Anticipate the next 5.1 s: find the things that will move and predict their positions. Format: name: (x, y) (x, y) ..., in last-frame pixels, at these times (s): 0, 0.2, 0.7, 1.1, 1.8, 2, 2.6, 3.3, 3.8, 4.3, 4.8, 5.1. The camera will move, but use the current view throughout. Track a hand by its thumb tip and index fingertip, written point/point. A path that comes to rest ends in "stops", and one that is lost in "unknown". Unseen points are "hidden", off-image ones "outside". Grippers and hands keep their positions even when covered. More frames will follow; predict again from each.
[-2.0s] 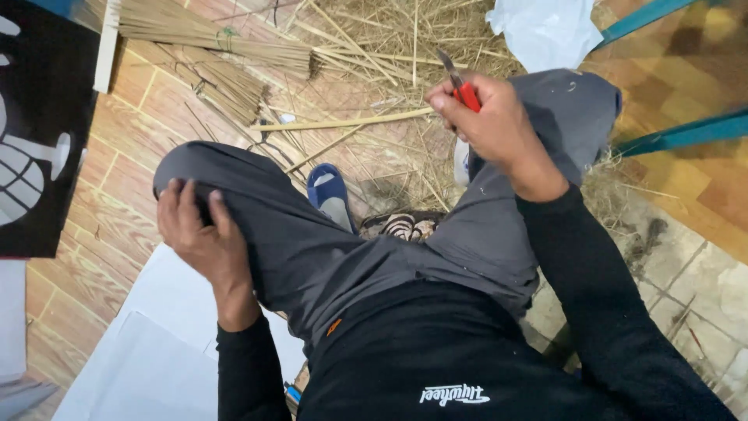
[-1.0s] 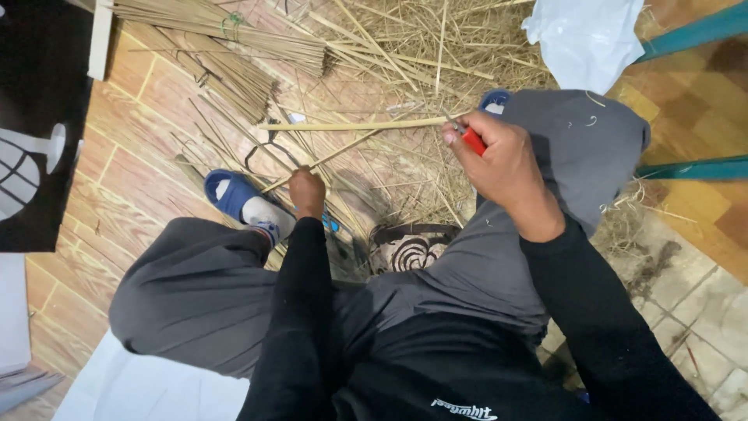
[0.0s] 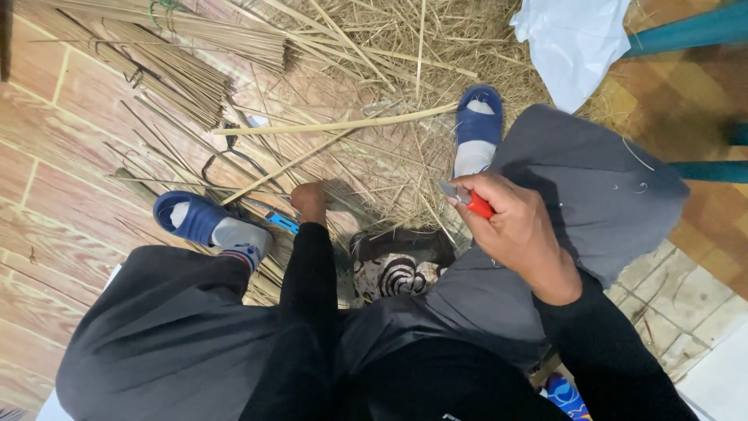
red utility knife: (472, 201) (476, 203) (471, 202) (471, 187) (569, 185) (614, 221) (622, 212) (656, 219) (642, 238) (630, 240) (618, 232) (622, 234)
long thin bamboo strip: hidden (284, 181) (237, 172) (247, 190) (420, 187) (476, 218) (502, 243) (511, 260) (505, 255) (503, 261) (497, 263) (496, 262)
left hand: (315, 200)/(317, 204) (290, 180)/(293, 183) (240, 157)/(246, 157) (236, 170)/(247, 177) (409, 225)/(401, 208) (451, 255)/(446, 243) (533, 214)/(526, 203) (516, 259)/(518, 242) (512, 263)/(508, 247) (510, 269)/(507, 253) (503, 268)/(503, 255) (503, 267)/(501, 256)
right hand: (455, 196)/(453, 191) (460, 199)/(456, 195) (458, 199)/(459, 195) (462, 191)/(459, 182) (548, 170)/(531, 145) (628, 188)/(580, 147) (605, 193)/(583, 169) (637, 193)/(630, 176) (614, 221)/(613, 199) (599, 225)/(600, 205) (594, 216)/(587, 199) (597, 220)/(588, 202)

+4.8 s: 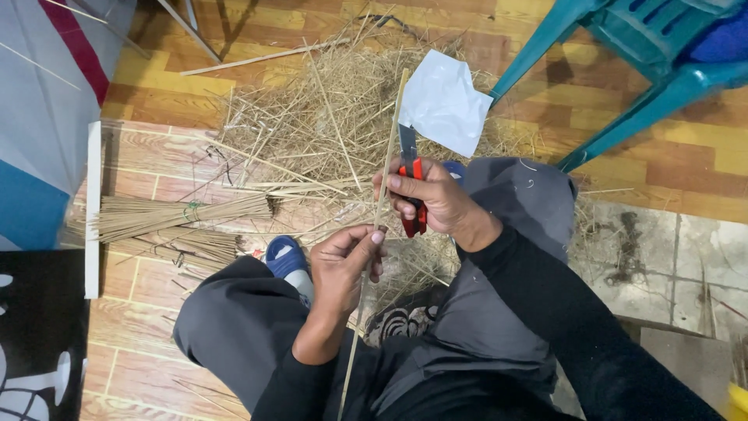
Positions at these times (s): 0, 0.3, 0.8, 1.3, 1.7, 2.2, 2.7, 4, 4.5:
red utility knife: (411, 180) (410, 179) (410, 164) (394, 186) (393, 189) (393, 192) (396, 192) (421, 154) (405, 176)
long thin bamboo strip: (375, 234) (374, 233) (336, 169) (218, 55) (202, 47) (194, 67) (193, 99) (358, 276) (361, 268)
left hand: (378, 234)/(379, 229) (376, 233)/(377, 230) (332, 154)/(334, 148) outside/(166, 3) (111, 2)/(140, 11) (98, 2)/(127, 11) (144, 62)/(148, 62) (368, 251)/(371, 248) (365, 234)/(369, 232)
right hand: (389, 177)/(382, 172) (387, 177)/(380, 172) (384, 143)/(377, 144) (368, 186)/(364, 188) (367, 193)/(360, 193) (373, 206)/(364, 196) (374, 208)/(370, 200) (393, 147)/(389, 142) (381, 172)/(383, 173)

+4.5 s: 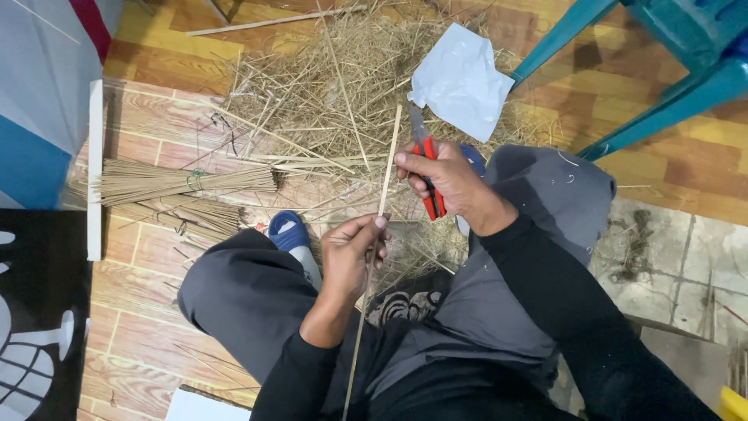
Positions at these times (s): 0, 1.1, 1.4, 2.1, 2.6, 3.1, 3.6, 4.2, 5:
red utility knife: (425, 161) (404, 180) stops
left hand: (379, 220)/(383, 218) (371, 232)/(373, 225) stops
right hand: (399, 155)/(401, 156) (381, 203)/(400, 118) stops

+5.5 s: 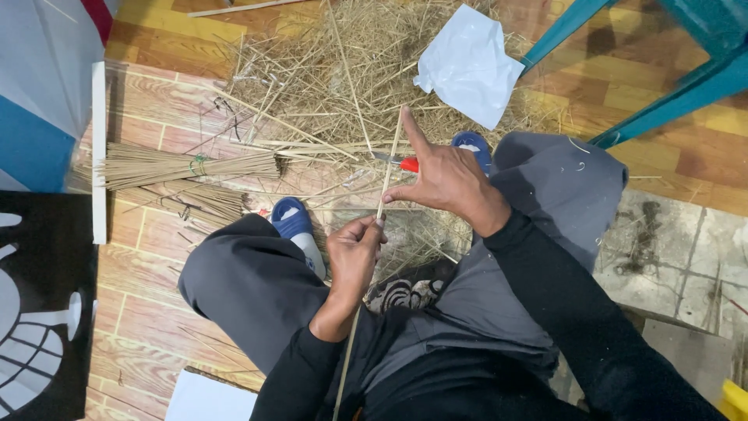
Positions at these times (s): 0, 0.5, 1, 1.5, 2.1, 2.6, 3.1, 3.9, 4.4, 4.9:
red utility knife: (408, 164) (408, 164) (380, 204) (381, 203) (380, 202) (381, 198) (377, 197) (389, 168) (422, 119) (407, 167)
long thin bamboo strip: (370, 251) (371, 252) (354, 245) (353, 241) (353, 242) (355, 242) (354, 242) (363, 256) (338, 240) (356, 228)
left hand: (376, 223)/(382, 216) (376, 224)/(382, 216) (357, 210)/(361, 208) (355, 209)/(358, 208) (355, 207)/(358, 209) (356, 207)/(362, 203) (355, 206)/(360, 201) (363, 229)/(366, 218) (337, 228)/(337, 216) (359, 210)/(357, 197)
right hand: (387, 191)/(408, 104) (388, 191)/(405, 105) (380, 201)/(380, 196) (382, 200)/(383, 197) (383, 196)/(385, 194) (383, 189)/(386, 189) (382, 183)/(384, 187) (392, 158)/(395, 159) (406, 126)/(414, 136) (377, 169)/(367, 161)

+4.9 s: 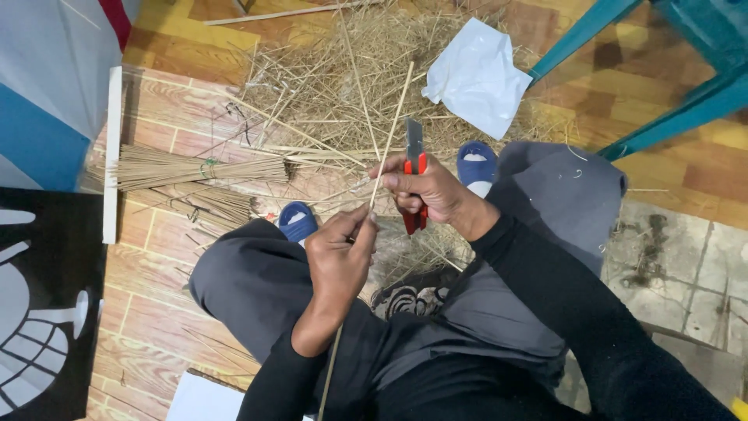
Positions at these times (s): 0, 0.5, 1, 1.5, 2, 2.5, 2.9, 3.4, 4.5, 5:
red utility knife: (415, 175) (431, 157) (428, 163) (423, 171) (388, 208) (386, 206) (410, 157) (410, 202) (387, 220) (394, 194)
long thin bamboo strip: (365, 234) (372, 249) (369, 255) (369, 254) (360, 244) (359, 246) (372, 274) (366, 257) (359, 249) (364, 259)
left hand: (368, 216)/(366, 204) (373, 241)/(373, 228) (369, 246)/(374, 236) (369, 248)/(374, 238) (361, 217)/(366, 210) (361, 218)/(365, 211) (373, 252)/(374, 243) (366, 245)/(367, 235) (359, 225)/(365, 218) (365, 235)/(369, 228)
right hand: (386, 177)/(376, 170) (403, 148)/(403, 149) (397, 159)/(400, 163) (391, 169)/(394, 173) (382, 203)/(381, 196) (386, 198)/(387, 196) (415, 158)/(413, 151) (378, 204)/(375, 205) (386, 218)/(382, 207) (401, 188)/(395, 183)

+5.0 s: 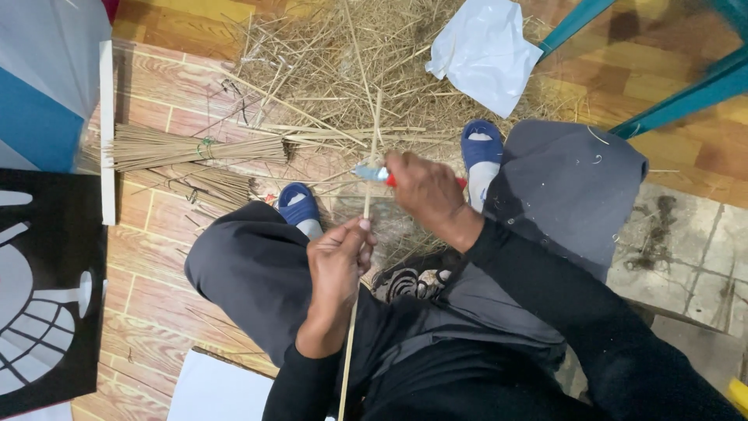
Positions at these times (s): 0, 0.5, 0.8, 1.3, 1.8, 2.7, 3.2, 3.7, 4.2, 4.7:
red utility knife: (393, 179) (384, 211) (383, 209) (380, 209) (379, 209) (396, 169) (397, 163) (424, 140) (405, 186) (421, 166)
long thin bamboo strip: (361, 248) (353, 251) (356, 250) (355, 250) (357, 252) (365, 271) (365, 281) (359, 281) (368, 262) (372, 263)
left hand: (362, 223)/(367, 215) (353, 222)/(356, 213) (356, 222)/(361, 217) (352, 223)/(356, 214) (354, 224)/(360, 216) (366, 250)/(368, 240) (363, 267)/(372, 258) (355, 274)/(364, 265) (368, 261)/(372, 251) (373, 271)/(372, 253)
right hand: (400, 172)/(394, 166) (388, 209)/(383, 202) (388, 200)/(383, 198) (381, 198)/(385, 197) (378, 199)/(383, 196) (402, 162)/(401, 159) (407, 153)/(407, 152) (397, 135)/(392, 147) (377, 188)/(372, 192) (399, 165)/(396, 170)

